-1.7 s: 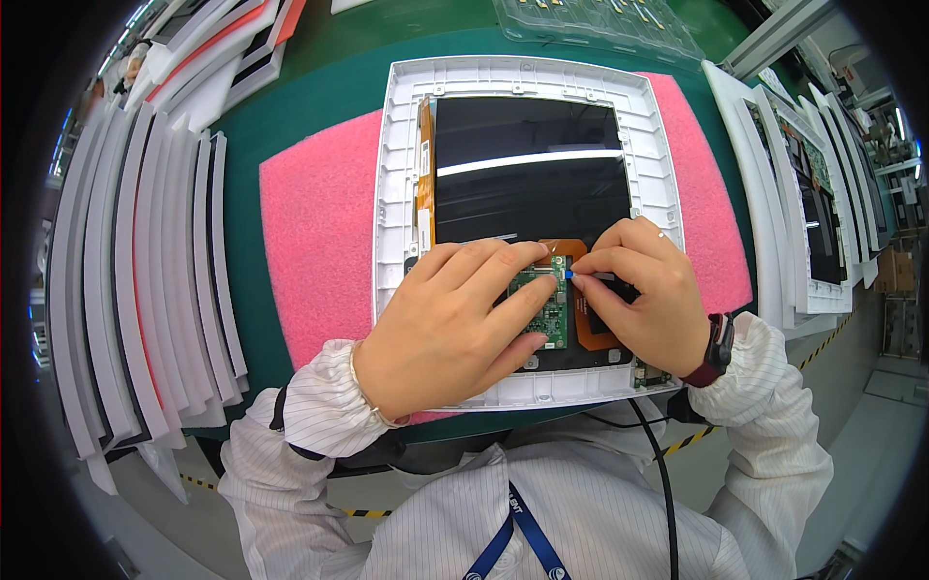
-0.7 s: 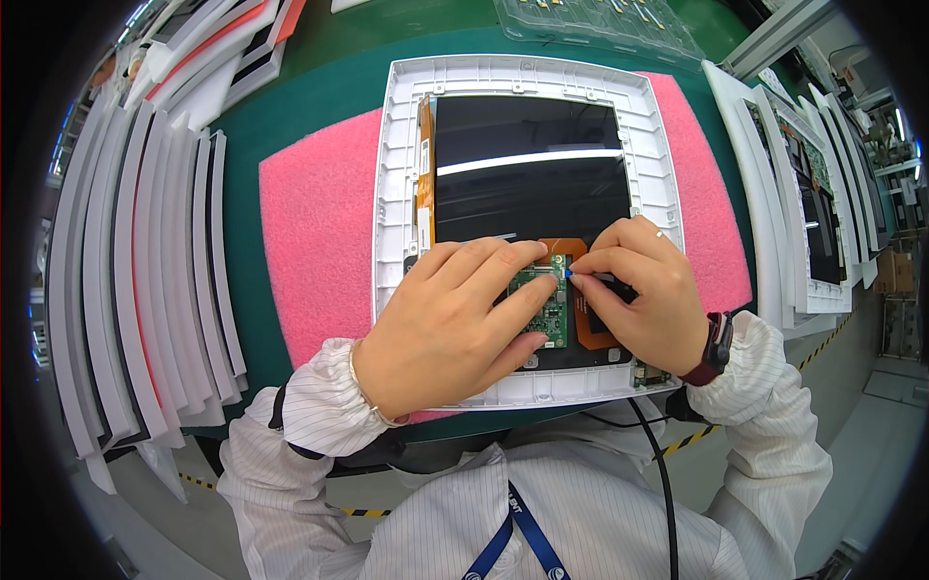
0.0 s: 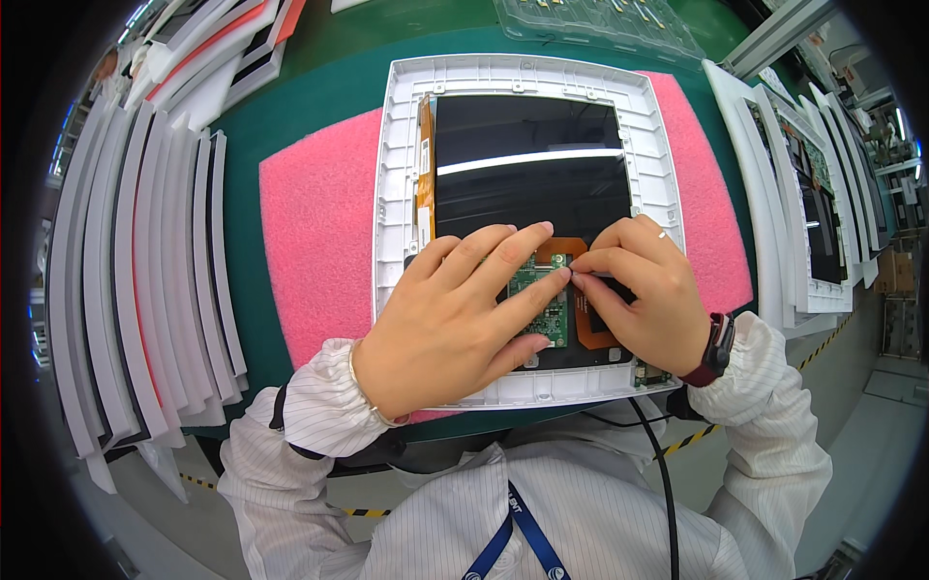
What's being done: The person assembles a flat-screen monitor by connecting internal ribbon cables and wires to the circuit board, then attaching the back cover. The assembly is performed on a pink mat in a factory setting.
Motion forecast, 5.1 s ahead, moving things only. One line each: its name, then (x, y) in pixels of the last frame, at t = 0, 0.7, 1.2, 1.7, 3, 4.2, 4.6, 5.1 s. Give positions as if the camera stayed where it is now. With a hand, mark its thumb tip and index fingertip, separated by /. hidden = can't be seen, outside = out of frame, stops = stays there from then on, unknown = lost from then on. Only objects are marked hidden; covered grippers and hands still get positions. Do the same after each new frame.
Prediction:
left hand: (523, 345)/(559, 282) (525, 344)/(551, 281) (519, 339)/(554, 265) (516, 331)/(551, 267) (270, 459)/(250, 462) (347, 329)/(343, 332) (346, 339)/(342, 342) (321, 421)/(317, 421)
right hand: (587, 279)/(590, 269) (598, 306)/(593, 276) (605, 306)/(601, 274) (686, 299)/(698, 252) (712, 363)/(694, 261) (715, 321)/(717, 331) (712, 323)/(716, 329) (729, 320)/(727, 317)

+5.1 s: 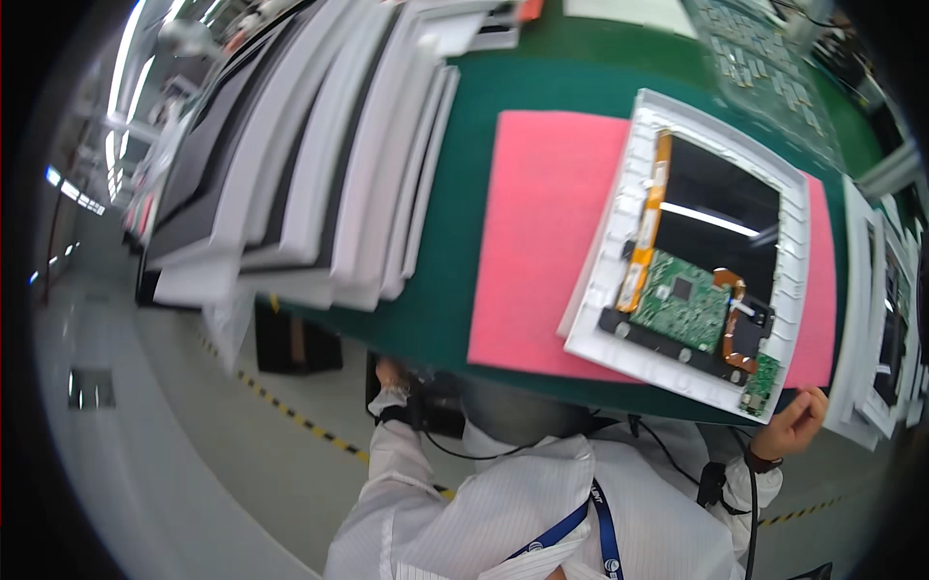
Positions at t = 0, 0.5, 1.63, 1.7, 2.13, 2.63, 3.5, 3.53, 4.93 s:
black plastic back cover: hidden (419, 426) (465, 477) (482, 477) (517, 433) (551, 419) (599, 407) (601, 407) (826, 333)
clear plastic bag: hidden (374, 413) (468, 468) (485, 468) (476, 438) (300, 340) (170, 225) (170, 223) hidden
left hand: (403, 362)/(398, 360) (296, 413)/(300, 417) (250, 472)/(257, 450) (248, 466)/(248, 433) (335, 440)/(343, 431) (421, 444)/(428, 440) (222, 273)/(190, 254) (221, 276)/(185, 260) unknown
right hand: (806, 396)/(805, 394) (785, 510)/(787, 495) (583, 457)/(577, 438) (592, 455)/(588, 436) (675, 430)/(663, 404) (704, 420)/(685, 386) (726, 440)/(722, 399) (726, 441)/(721, 400) (845, 458)/(845, 416)

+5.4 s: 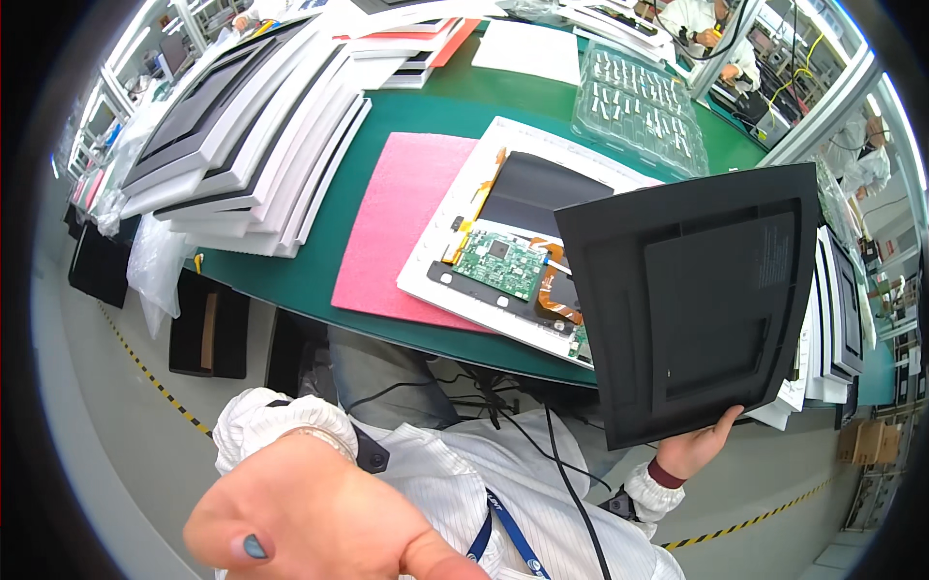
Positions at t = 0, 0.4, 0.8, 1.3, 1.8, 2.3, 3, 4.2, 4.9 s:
black plastic back cover: (694, 304) (711, 311) (700, 313) (752, 368) (790, 479) (705, 390) (628, 368) (513, 272) (487, 259)
red wire with white connector: hidden hidden hidden hidden (826, 515) (597, 402) (449, 378) (433, 445) (421, 450)
left hand: outside (525, 571)/outside outside/(576, 579) (489, 413)/(501, 375) (497, 415)/(514, 396) (469, 467)/(518, 394) (452, 372)/(449, 353) (454, 381)/(459, 412) (446, 391)/(456, 412)
right hand: (742, 408)/(729, 378) (748, 410)/(739, 377) (745, 413)/(736, 381) (740, 408)/(733, 382) (744, 419)/(744, 410) (767, 414)/(753, 388) (748, 393)/(728, 371) (603, 158)/(595, 176) (605, 142)/(604, 157)

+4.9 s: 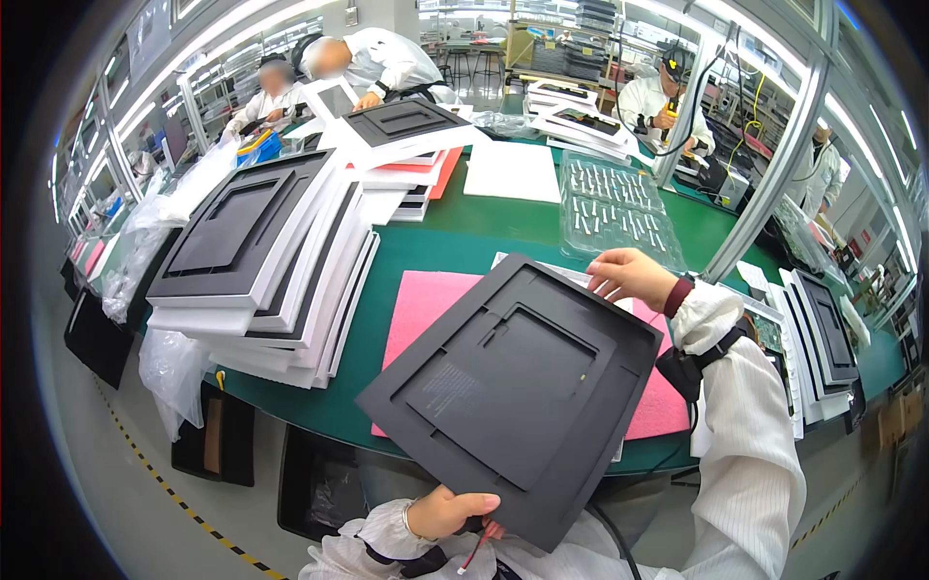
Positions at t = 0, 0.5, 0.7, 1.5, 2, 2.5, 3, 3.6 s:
black plastic back cover: (511, 389) (504, 341) (523, 346) (538, 339) (538, 339) (538, 340) (539, 337) (550, 336)
red wire with white connector: (475, 548) (532, 484) (548, 480) (533, 473) (512, 470) (501, 468) hidden hidden
left hand: (491, 499)/(500, 514) (520, 433)/(537, 452) (538, 428)/(552, 450) (524, 415)/(534, 445) (526, 425)/(536, 442) (527, 443)/(530, 446) (522, 431)/(532, 430) (527, 430)/(538, 425)
right hand: (593, 266)/(593, 277) (681, 305)/(676, 309) (665, 375)/(660, 378) (627, 402)/(628, 404) (562, 487)/(576, 466) (582, 460)/(583, 439) (585, 447)/(590, 436) (586, 445)/(593, 434)

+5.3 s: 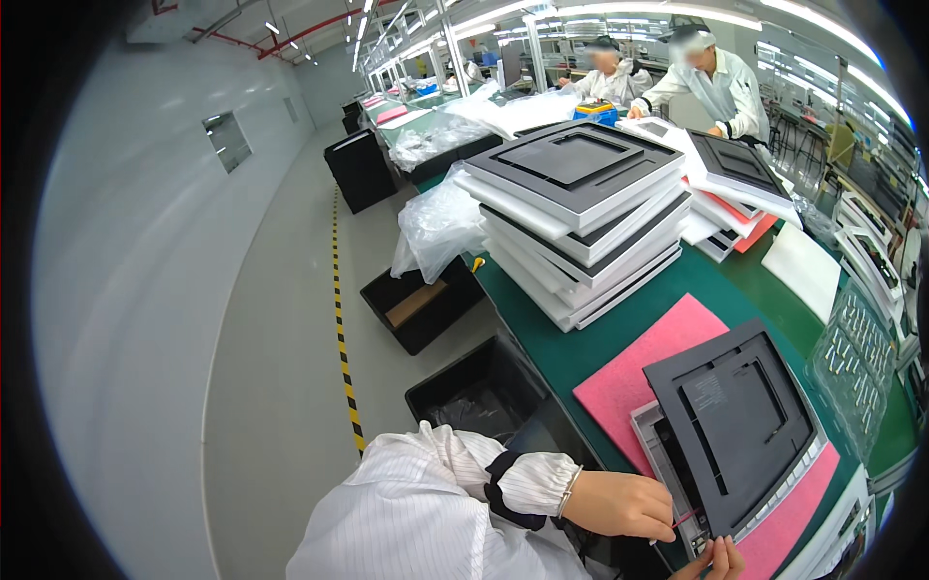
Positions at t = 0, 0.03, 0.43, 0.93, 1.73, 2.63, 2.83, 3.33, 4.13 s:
black plastic back cover: (733, 425) (733, 424) (735, 423) (734, 424) hidden (735, 423) (737, 425) (739, 416) (754, 417)
red wire with white connector: (679, 523) (679, 523) (677, 529) (670, 530) (673, 529) (673, 525) (675, 525) (682, 509) (701, 506)
left hand: (644, 537)/(669, 534) (646, 538)/(670, 535) (654, 545)/(665, 543) (654, 536)/(660, 535) (652, 528)/(658, 528) (656, 531)/(658, 528) (657, 529)/(660, 524) (654, 520)/(665, 517) (674, 531)/(689, 528)

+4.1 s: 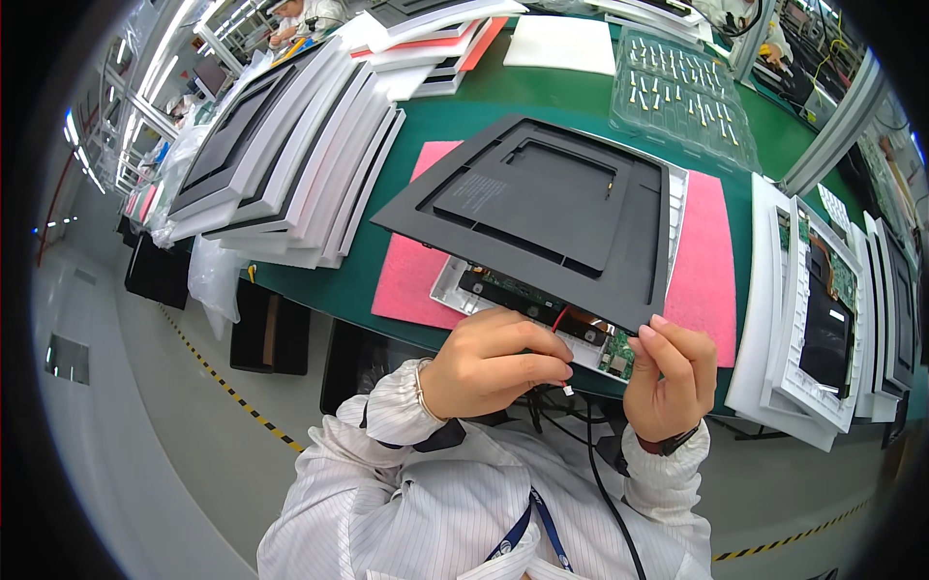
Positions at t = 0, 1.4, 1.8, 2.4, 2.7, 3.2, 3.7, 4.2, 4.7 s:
red wire with white connector: (559, 336) hidden hidden (596, 367) (597, 349) (569, 345) (562, 326) (565, 334) (569, 344)
left hand: (554, 379)/(561, 370) (582, 360)/(588, 348) (579, 359)/(586, 349) (591, 393)/(603, 381) (591, 373)/(597, 359) (576, 386)/(576, 380) (567, 350)/(569, 342) (576, 342)/(579, 334) (562, 377)/(585, 359)
right hand: (628, 334)/(645, 328) (621, 351)/(635, 351) (622, 353)/(635, 356) (643, 333)/(662, 329) (650, 330)/(666, 324) (628, 333)/(644, 334) (626, 329)/(643, 332) (617, 340)/(634, 339) (628, 336)/(650, 332)

